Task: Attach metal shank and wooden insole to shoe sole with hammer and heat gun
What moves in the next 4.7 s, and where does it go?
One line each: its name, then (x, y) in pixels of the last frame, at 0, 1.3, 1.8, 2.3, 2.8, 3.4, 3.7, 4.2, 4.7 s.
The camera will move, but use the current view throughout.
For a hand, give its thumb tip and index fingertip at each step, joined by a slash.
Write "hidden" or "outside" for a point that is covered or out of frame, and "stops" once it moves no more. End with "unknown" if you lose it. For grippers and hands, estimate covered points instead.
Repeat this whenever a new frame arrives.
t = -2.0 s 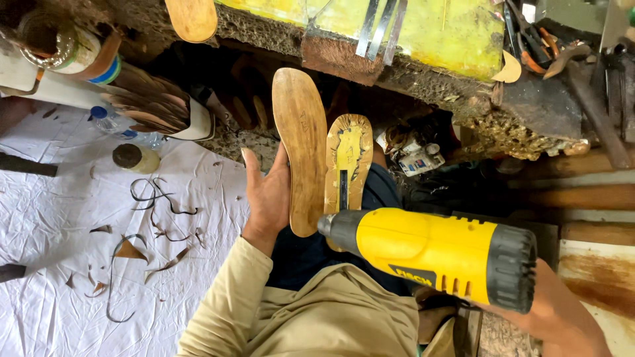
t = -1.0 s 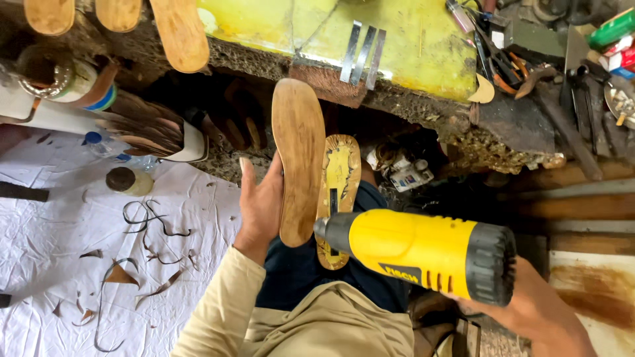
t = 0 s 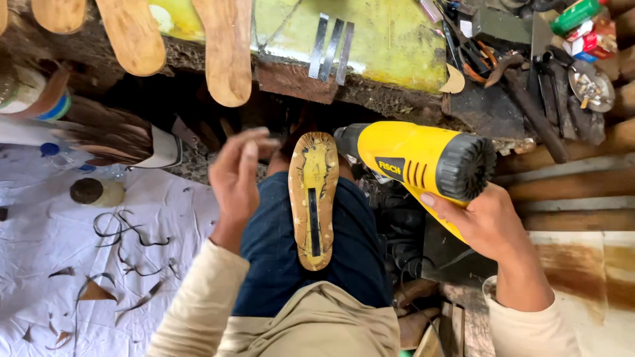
yellow heat gun: (417, 161) (431, 192) (400, 277) (434, 242) (433, 174) (444, 261) (460, 290) (454, 279) (438, 201)
lasted shoe with metal shank: (314, 200) (321, 213) (288, 177) (292, 186) (317, 194) (305, 183) (303, 182) (302, 184) (314, 189)
left hand: (252, 144)/(265, 133) (299, 165)/(328, 165) (246, 158)/(275, 147) (250, 171)/(276, 159) (284, 180)/(303, 169) (275, 171)/(295, 169) (270, 174)/(289, 173) (271, 174)/(289, 173) (287, 175)/(305, 165)
right hand: (431, 203)/(433, 189) (449, 240)/(449, 203) (435, 318)/(428, 266) (453, 295)/(456, 246) (445, 225)/(448, 184) (473, 314)/(472, 268) (495, 346)/(489, 294) (491, 331)/(491, 280) (456, 248)/(456, 208)

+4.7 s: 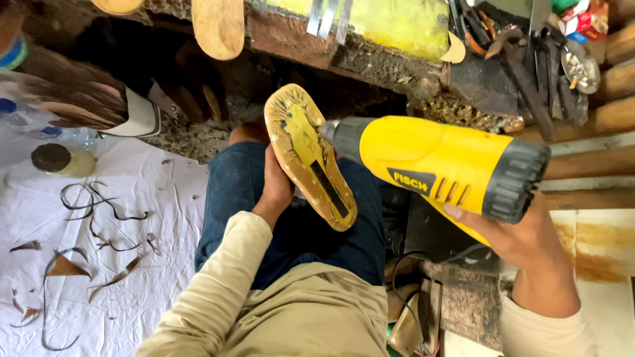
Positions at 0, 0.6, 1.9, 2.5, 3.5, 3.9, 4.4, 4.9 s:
yellow heat gun: (439, 167) (432, 142) (454, 142) (440, 237) (453, 19) outside outside outside
tan rubber outsole: (218, 27) (218, 27) (218, 27) (218, 27) (218, 27) (218, 27) (218, 27) outside
lasted shoe with metal shank: (309, 157) (321, 166) (320, 152) (308, 148) (299, 179) (313, 178) (319, 179) (299, 183)
left hand: (280, 142)/(298, 133) (287, 142)/(312, 131) (285, 131)/(309, 126) (270, 128)/(295, 125) (263, 126)/(301, 129) (289, 130)/(317, 139) (297, 130)/(324, 134) (276, 115)/(303, 114)
right hand: (454, 214)/(456, 174) (451, 195)/(455, 158) (467, 194)/(471, 150) (479, 287)/(474, 248) (455, 65)/(480, 37) (427, 23)/outside (376, 28)/(376, 19) (220, 3)/(209, 2)

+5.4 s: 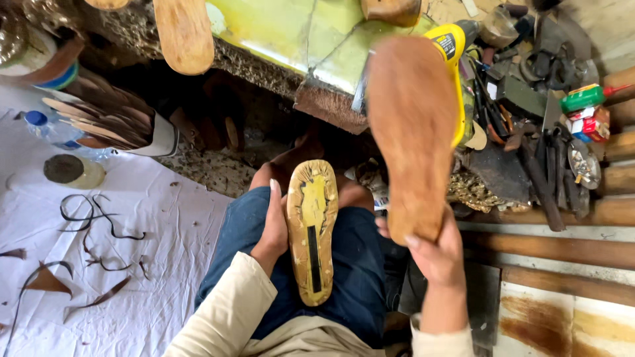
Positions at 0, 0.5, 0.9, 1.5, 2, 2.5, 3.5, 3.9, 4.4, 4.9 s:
tan rubber outsole: (414, 139) (392, 284) (394, 286) (437, 252) (392, 258) (362, 241) (361, 245) (357, 247) (352, 254) (338, 248)
lasted shoe with metal shank: (312, 230) (324, 220) (317, 234) (359, 243) (354, 222) (345, 205) (340, 202) (340, 202) (339, 208) (341, 214)
left hand: (277, 180)/(314, 183) (276, 190)/(318, 186) (269, 202)/(311, 195) (327, 198)/(357, 183) (315, 199)/(360, 190) (316, 188)/(365, 178) (311, 198)/(365, 183) (345, 213)/(362, 192) (350, 221)/(356, 207) (319, 215)/(329, 204)
right hand: (406, 237)/(423, 193) (386, 320)/(390, 299) (387, 302)/(396, 282) (418, 290)/(442, 247) (372, 303)/(418, 261) (353, 285)/(398, 245) (349, 287)/(393, 244) (346, 288)/(389, 246) (343, 291)/(386, 249) (335, 279)/(374, 247)

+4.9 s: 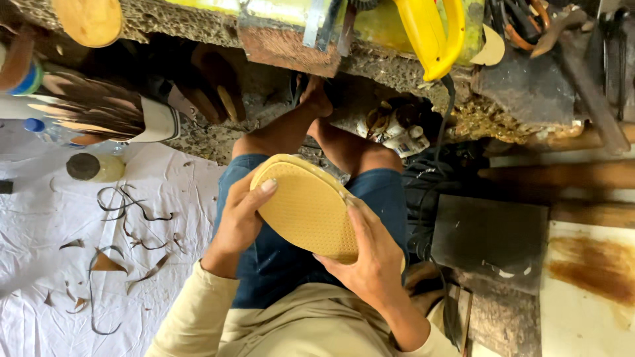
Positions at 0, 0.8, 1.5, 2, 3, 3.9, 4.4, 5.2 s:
tan rubber outsole: (313, 212) (313, 174) (310, 178) (305, 183) (298, 204) (346, 201) (307, 229) (240, 207)
lasted shoe with metal shank: (308, 176) (294, 200) hidden hidden (316, 183) (330, 176) (272, 218) (211, 192)
left hand: (273, 182)/(292, 165) (283, 139)/(290, 139) (283, 145)/(293, 143) (297, 181)/(289, 163) (259, 168)/(263, 158) (307, 268)/(281, 211) (197, 208)/(219, 179) (179, 153)/(207, 159)
right hand: (317, 245)/(350, 207) (327, 224)/(348, 167) (320, 228)/(347, 174) (321, 235)/(343, 179) (337, 245)/(355, 199) (433, 197)/(380, 165) (323, 229)/(301, 170) (219, 226)/(227, 192)

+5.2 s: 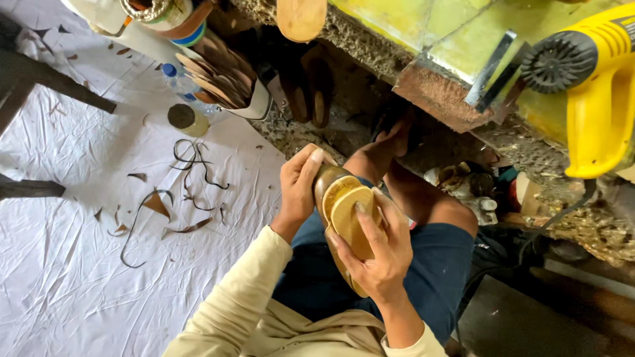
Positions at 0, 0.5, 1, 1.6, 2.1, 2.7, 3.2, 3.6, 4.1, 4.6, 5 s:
tan rubber outsole: (355, 220) (342, 220) (343, 222) (338, 222) (332, 217) (333, 222) (343, 227) (362, 252) (380, 195) (400, 240) (404, 235)
lasted shoe with metal shank: (334, 196) (324, 196) (326, 201) (320, 198) (313, 187) (315, 190) (324, 196) (352, 220) (382, 157) (397, 215) (404, 212)
left hand: (320, 151)/(336, 165) (314, 161)/(345, 172) (317, 170)/(352, 177) (278, 217)/(321, 168) (261, 207)/(329, 174) (261, 207)/(328, 182) (320, 206)/(317, 175) (334, 257)/(327, 218) (331, 191)/(325, 145) (371, 232)/(360, 194) (368, 218)/(371, 194)
right hand: (331, 230)/(357, 204) (324, 233)/(338, 206) (325, 233)/(337, 207) (320, 231)/(334, 204) (319, 227)/(331, 202) (316, 231)/(329, 207) (333, 262)/(382, 223) (369, 276)/(404, 236) (387, 227)/(435, 177) (403, 261)/(427, 218) (400, 256)/(426, 214)

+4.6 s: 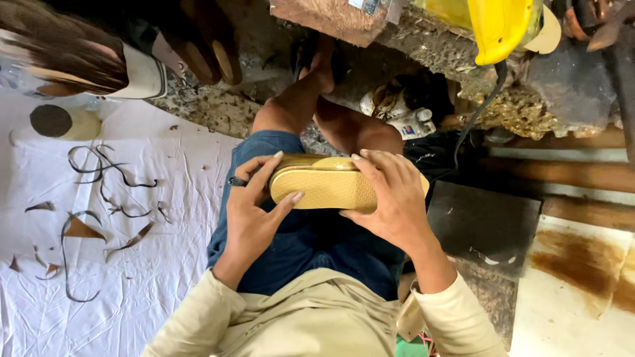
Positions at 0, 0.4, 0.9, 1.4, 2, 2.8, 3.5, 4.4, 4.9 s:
tan rubber outsole: (332, 189) (334, 182) (338, 186) (337, 181) (345, 196) (340, 191) (340, 191) (348, 189) (349, 201)
lasted shoe with metal shank: (322, 164) (328, 158) (328, 160) (325, 155) (342, 170) (337, 165) (339, 166) (349, 165) (395, 175)
left hand: (298, 192)/(275, 153) (291, 178)/(285, 151) (291, 179)/(286, 154) (293, 170)/(287, 146) (282, 191)/(278, 163) (287, 179)/(281, 157) (293, 178)/(287, 157) (289, 178)/(286, 153) (390, 218)/(388, 176)
right hand: (344, 207)/(353, 157) (339, 203)/(351, 153) (347, 173)/(348, 161) (348, 163)/(349, 156) (399, 190)/(407, 168) (395, 175)/(396, 166) (376, 174)/(378, 166) (405, 173)/(402, 170) (407, 196)/(420, 171)

